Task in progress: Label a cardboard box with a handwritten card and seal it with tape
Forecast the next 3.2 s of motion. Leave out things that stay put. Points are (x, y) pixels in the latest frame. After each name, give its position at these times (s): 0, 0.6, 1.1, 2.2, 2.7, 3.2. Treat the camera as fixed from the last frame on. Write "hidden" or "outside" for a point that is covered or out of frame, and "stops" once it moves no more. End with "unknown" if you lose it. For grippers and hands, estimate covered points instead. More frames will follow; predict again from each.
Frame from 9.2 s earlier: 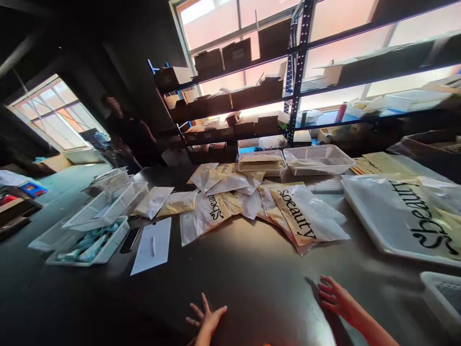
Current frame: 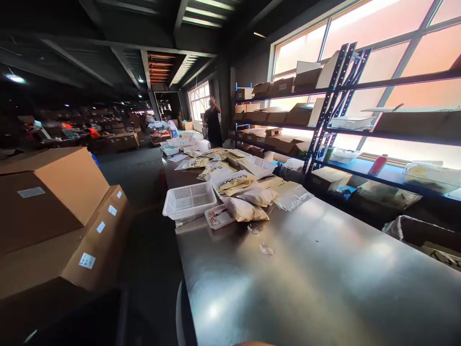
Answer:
orange tape dispenser with tape roll: hidden hidden (141, 228) (146, 208) (119, 190) (115, 179)

